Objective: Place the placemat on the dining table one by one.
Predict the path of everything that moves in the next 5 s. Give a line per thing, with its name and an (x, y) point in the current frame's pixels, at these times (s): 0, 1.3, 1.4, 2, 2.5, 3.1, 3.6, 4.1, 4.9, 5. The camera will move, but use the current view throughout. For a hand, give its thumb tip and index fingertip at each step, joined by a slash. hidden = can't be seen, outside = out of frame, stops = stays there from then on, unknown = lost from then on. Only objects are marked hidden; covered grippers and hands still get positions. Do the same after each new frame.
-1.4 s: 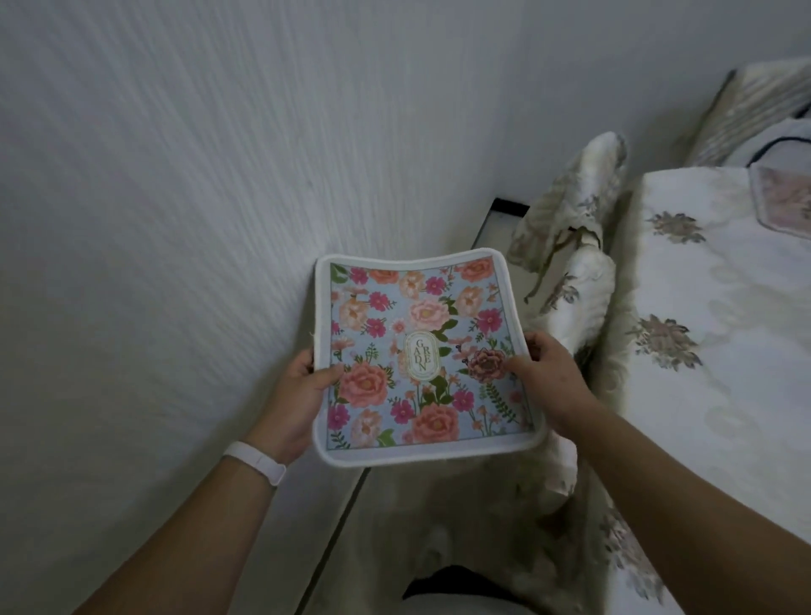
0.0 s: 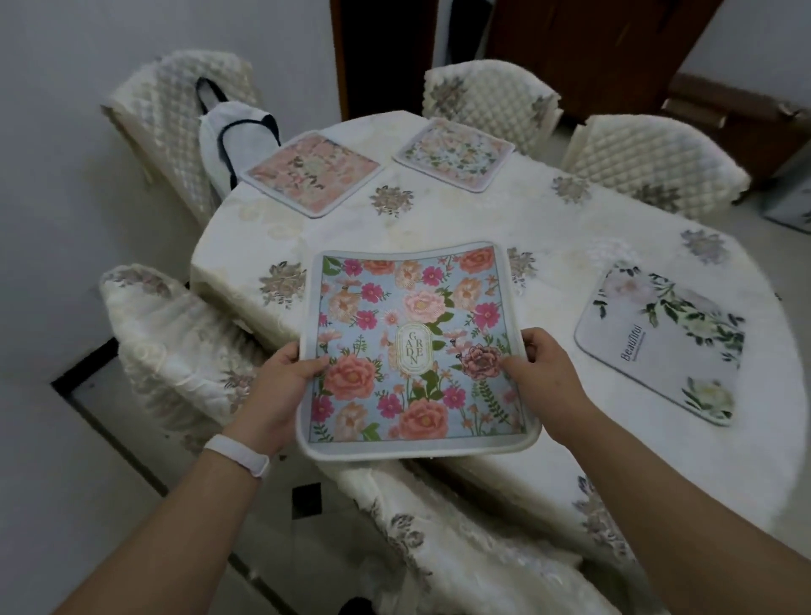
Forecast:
blue placemat with pink roses: (413, 347) (321, 287) (321, 289) (324, 299) (323, 306) (329, 312) (325, 303) stops
left hand: (327, 356)/(337, 339) (261, 263)/(268, 260) (264, 264)/(270, 261) (285, 270)/(286, 253) (333, 270)/(356, 248) (337, 254)/(341, 231) (296, 280)/(293, 251) (289, 343)/(314, 304) (253, 325)/(278, 269) (248, 322)/(276, 268)
right hand: (500, 354)/(504, 346) (362, 309)/(369, 303) (358, 310)/(365, 304) (356, 320)/(386, 307) (325, 284)/(351, 257) (351, 269)/(380, 251) (347, 307)/(384, 291) (282, 326)/(322, 305) (309, 357)/(349, 316) (313, 362)/(357, 317)

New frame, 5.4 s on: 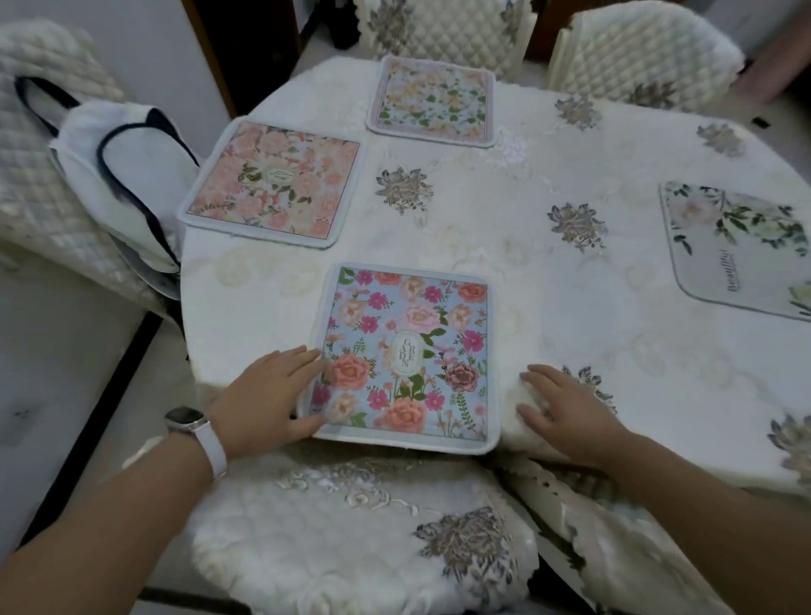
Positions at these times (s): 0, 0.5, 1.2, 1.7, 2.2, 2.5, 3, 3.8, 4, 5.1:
left hand: (330, 416)/(324, 359) (509, 406)/(483, 359) outside/(753, 414) outside/(793, 405) outside outside outside outside outside (785, 300)/(762, 310)
right hand: (518, 405)/(522, 371) (624, 400)/(611, 363) outside outside outside outside outside outside outside (754, 192)/(743, 190)

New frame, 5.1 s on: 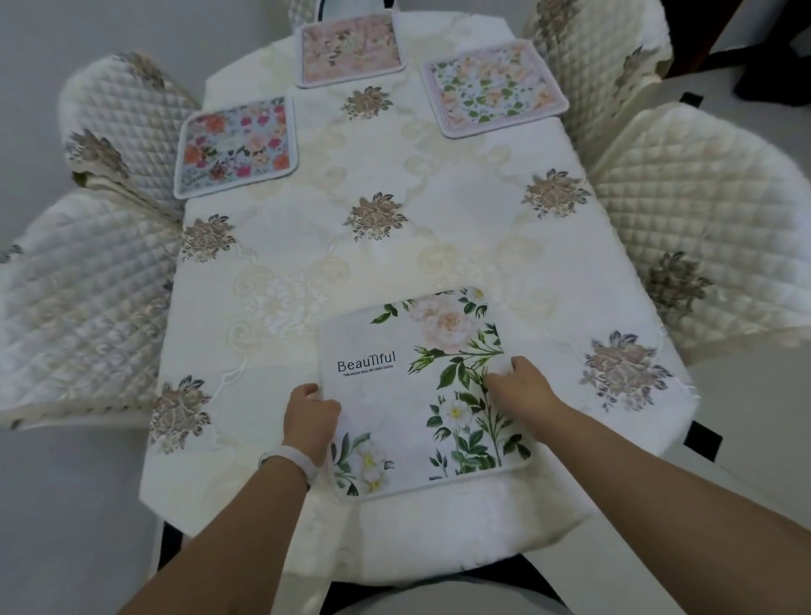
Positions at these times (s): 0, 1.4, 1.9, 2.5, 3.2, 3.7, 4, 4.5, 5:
white 'Beautiful' floral placemat: (418, 387) (634, 437) outside outside outside outside outside (734, 104) (622, 178)
left hand: (332, 407)/(322, 390) (522, 413)/(526, 395) outside outside outside outside outside (743, 164)/(737, 162) (624, 257)/(620, 256)
right hand: (491, 378)/(500, 374) (767, 515)/(773, 496) outside outside outside outside outside (765, 51)/(758, 40) (651, 103)/(645, 103)

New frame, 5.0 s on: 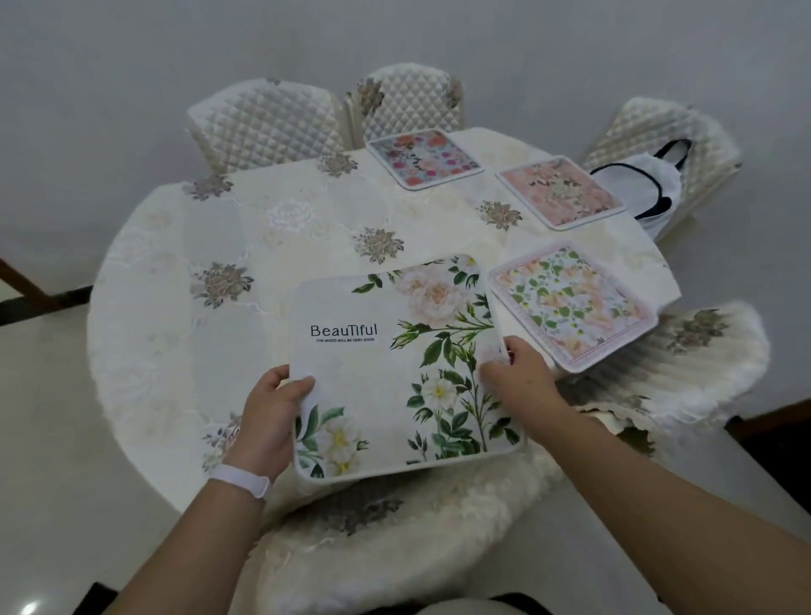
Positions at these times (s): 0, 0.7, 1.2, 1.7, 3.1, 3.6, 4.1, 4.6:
white 'Beautiful' floral placemat: (399, 366) (359, 390) (350, 377) (350, 380) (350, 379) (350, 380) stops
left hand: (310, 380)/(307, 374) (289, 422)/(285, 413) (280, 402)/(271, 396) (337, 370)/(328, 342) (318, 397)/(277, 372) (382, 447)/(351, 390) (363, 453)/(332, 397) (304, 464)/(269, 423)
right hand: (488, 367)/(483, 359) (426, 374)/(421, 365) (418, 364)/(419, 358) (347, 383)/(343, 343) (386, 372)/(397, 333) (354, 435)/(359, 387) (380, 433)/(375, 380) (412, 407)/(422, 364)

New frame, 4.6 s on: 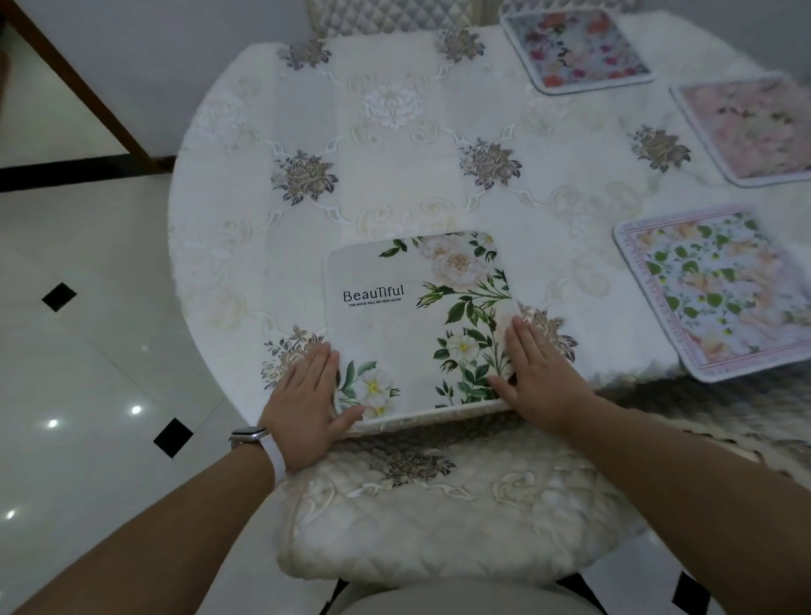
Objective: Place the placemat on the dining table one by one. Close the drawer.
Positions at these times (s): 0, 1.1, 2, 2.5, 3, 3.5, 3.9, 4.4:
left hand: (361, 401)/(332, 347) outside outside unknown
right hand: (490, 372)/(512, 324) outside outside unknown

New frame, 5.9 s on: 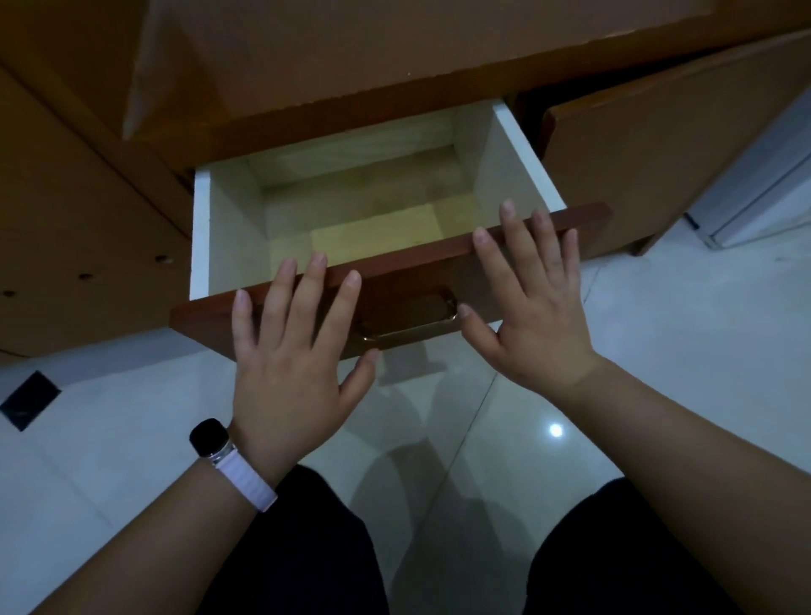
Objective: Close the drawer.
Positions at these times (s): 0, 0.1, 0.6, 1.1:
wooden drawer with white interior: (387, 247) (381, 239) (376, 205) (374, 197)
left hand: (368, 342)/(340, 266) (359, 328)/(337, 254) (351, 279)/(330, 212) (330, 251)/(325, 204)
right hand: (463, 294)/(486, 219) (458, 286)/(481, 209) (441, 260)/(459, 193) (421, 247)/(437, 180)

